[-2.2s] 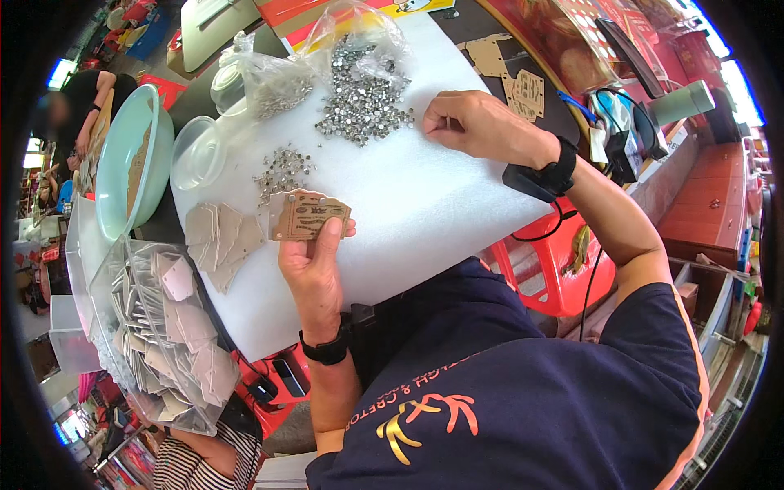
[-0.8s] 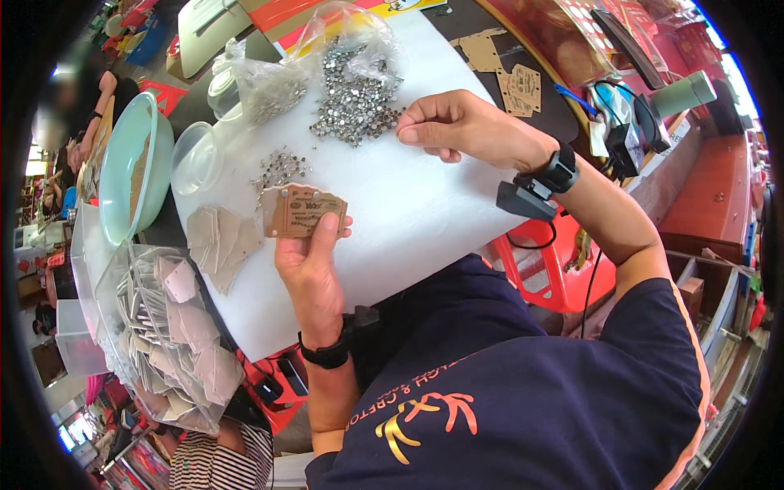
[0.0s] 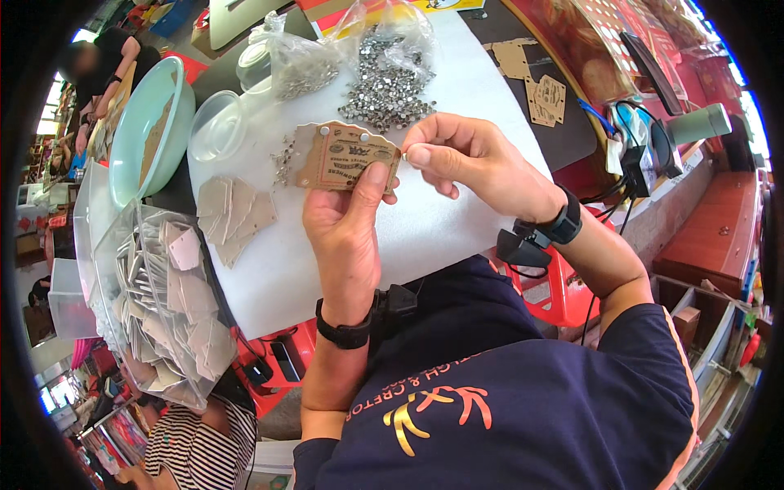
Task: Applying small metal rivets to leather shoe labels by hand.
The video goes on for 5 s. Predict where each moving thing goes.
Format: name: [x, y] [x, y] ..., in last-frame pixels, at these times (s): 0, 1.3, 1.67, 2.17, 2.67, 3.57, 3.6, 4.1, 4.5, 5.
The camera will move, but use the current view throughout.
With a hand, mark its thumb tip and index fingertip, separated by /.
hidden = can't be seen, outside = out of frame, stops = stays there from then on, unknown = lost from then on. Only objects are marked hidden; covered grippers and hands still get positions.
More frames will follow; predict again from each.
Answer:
brown printed leather label with grey backing and rivets: [345, 158] [347, 156] [350, 161] [354, 165] [352, 172] [347, 177] [348, 177] [345, 181] [344, 188] [361, 173]
left hand: [376, 166]/[365, 147] [377, 162]/[356, 131] [378, 167]/[363, 140] [378, 170]/[361, 144] [380, 174]/[362, 148] [376, 178]/[361, 152] [376, 178]/[361, 152] [373, 183]/[357, 161] [372, 188]/[356, 163] [371, 180]/[364, 155]
right hand: [415, 154]/[408, 161] [408, 168]/[410, 161] [405, 170]/[405, 167] [404, 170]/[407, 167] [401, 173]/[404, 169] [397, 171]/[398, 168] [396, 172]/[397, 168] [394, 178]/[394, 172] [387, 186]/[388, 184] [407, 163]/[396, 172]

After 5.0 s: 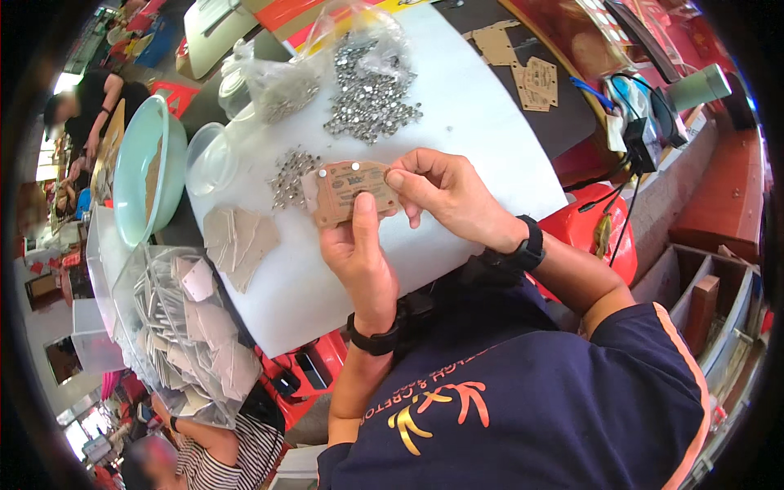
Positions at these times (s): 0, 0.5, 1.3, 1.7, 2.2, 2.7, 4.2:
brown printed leather label with grey backing and rivets: [350, 192] [537, 143] [539, 129] [535, 129] [539, 130] [551, 84] hidden
left hand: [361, 199]/[351, 174] [431, 201]/[434, 183] [427, 202]/[432, 185] [426, 202]/[430, 184] [423, 202]/[430, 186] [426, 206]/[433, 191] [424, 212]/[433, 195]
right hand: [394, 176]/[386, 185] [565, 123]/[561, 140] [562, 117]/[570, 121] [555, 114]/[564, 119] [568, 149]/[559, 119] [585, 97]/[575, 87] [486, 49]/[489, 31]

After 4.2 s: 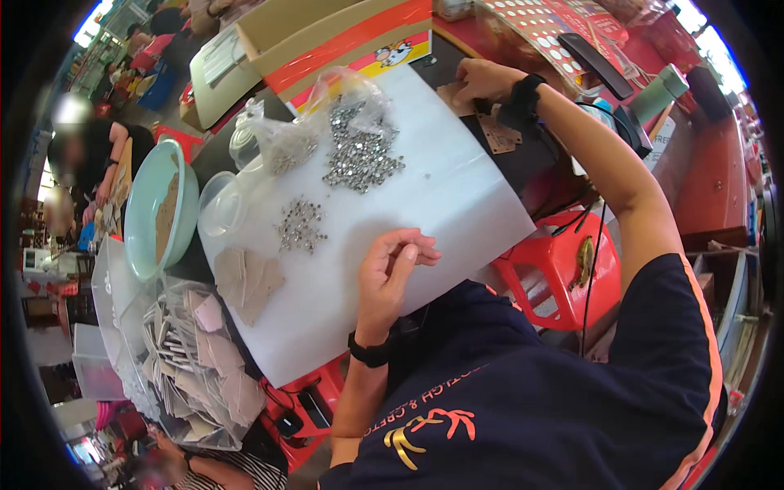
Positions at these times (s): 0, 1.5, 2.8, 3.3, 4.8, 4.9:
brown printed leather label: [457, 98] [290, 332] [286, 335] [283, 305] [302, 250] [306, 247]
grey backing piece with holes: hidden [232, 279] [223, 277] [268, 257] [349, 242] [355, 238]
left hand: [410, 248]/[417, 233] [292, 332]/[284, 311] [286, 331]/[283, 313] [245, 314]/[261, 270] [318, 258]/[294, 227] [324, 256]/[299, 225]
right hand: [458, 100]/[460, 83] [285, 233]/[289, 231] [235, 253]/[244, 258] [298, 234]/[299, 249] [385, 228]/[371, 234] [380, 238]/[380, 246]

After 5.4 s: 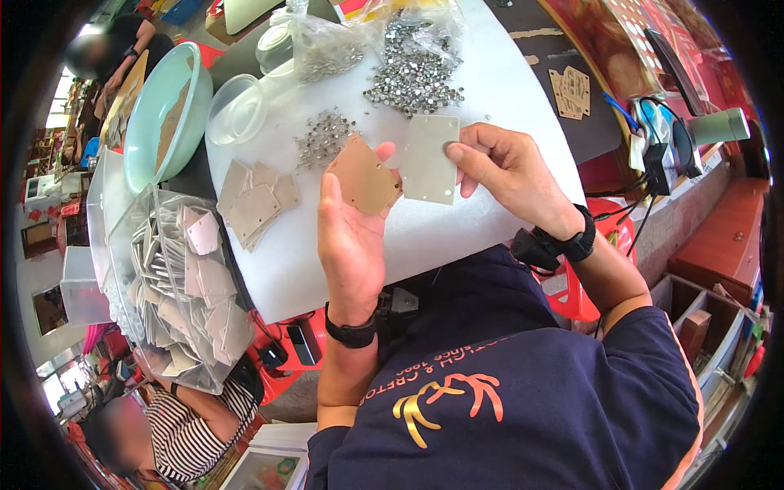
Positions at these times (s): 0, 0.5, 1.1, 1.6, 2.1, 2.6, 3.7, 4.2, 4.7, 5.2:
brown printed leather label: [364, 176] [355, 187] [403, 198] [414, 199] [419, 191] [407, 175] [403, 166] [407, 158] [401, 166] [403, 174]
grey backing piece with holes: [430, 159] [430, 190] [436, 188] [429, 185] [419, 176] [405, 173] [382, 166] [376, 169] [381, 171] [378, 179]
left hand: [328, 180]/[358, 144] [349, 193]/[354, 174] [396, 204]/[412, 220] [389, 214]/[427, 183] [388, 217]/[431, 174] [390, 195]/[393, 172] [373, 183]/[396, 150] [358, 184]/[394, 145] [357, 186]/[399, 149] [370, 186]/[392, 157]
right hand: [455, 148]/[457, 166] [446, 167]/[440, 186] [445, 166]/[424, 184] [442, 167]/[423, 186] [439, 178]/[420, 181] [429, 175]/[409, 172] [430, 148]/[413, 106] [438, 136]/[425, 100] [424, 151]/[411, 112] [434, 154]/[425, 108]

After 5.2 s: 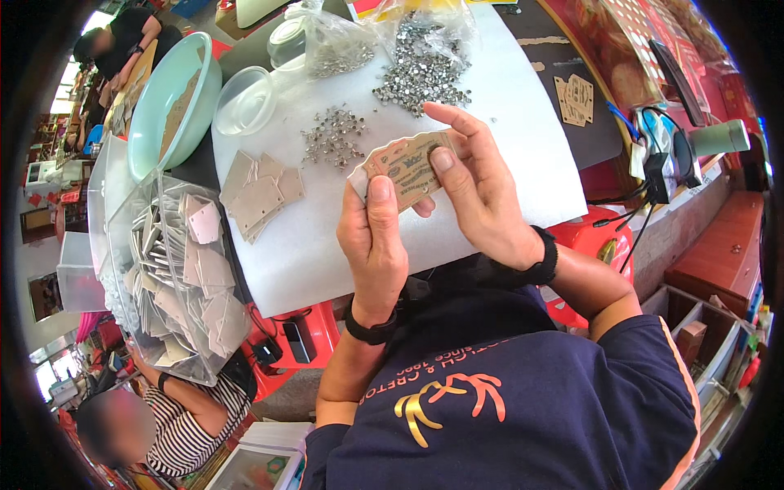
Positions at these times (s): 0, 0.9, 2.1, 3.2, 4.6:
brown printed leather label: [409, 169] [415, 175] [418, 182] [400, 182] [370, 212]
grey backing piece with holes: [385, 173] [391, 176] [395, 180] [375, 182] [352, 208]
left hand: [377, 179]/[399, 153] [387, 174]/[406, 152] [354, 180]/[392, 138] [367, 178]/[385, 162] [340, 205]/[358, 187]
right hand: [441, 151]/[434, 106] [450, 145]/[419, 167] [452, 148]/[420, 172] [426, 159]/[417, 176] [501, 147]/[503, 140]

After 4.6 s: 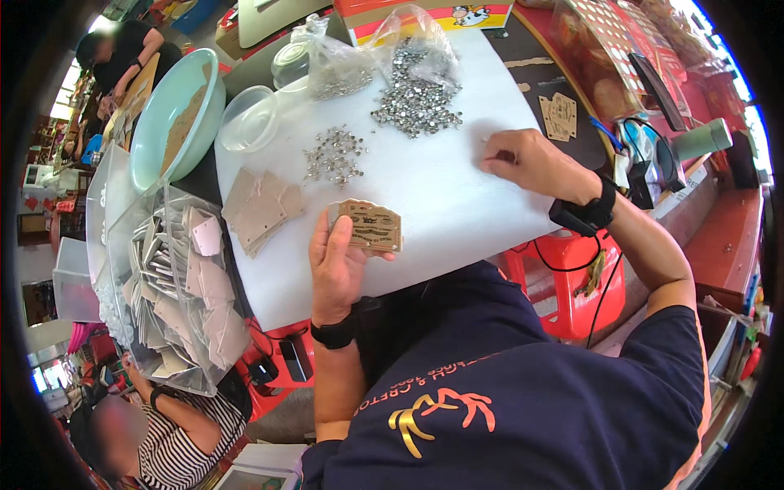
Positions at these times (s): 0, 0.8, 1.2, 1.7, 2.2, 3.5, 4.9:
brown printed leather label: [370, 227] [361, 220] [367, 219] [371, 220] [379, 231] [385, 237] [426, 229]
grey backing piece with holes: [353, 223] [345, 218] [350, 215] [354, 217] [361, 225] [365, 230] [402, 216]
left hand: [341, 220]/[359, 203] [334, 217]/[349, 199] [341, 214]/[358, 199] [344, 214]/[360, 198] [352, 220]/[368, 207] [357, 228]/[375, 214] [403, 213]/[410, 209]
right hand: [492, 165]/[493, 159] [488, 129]/[490, 137] [491, 126]/[494, 134] [491, 119]/[497, 123] [461, 120]/[468, 127] [376, 146]/[380, 140] [413, 191]/[419, 197]

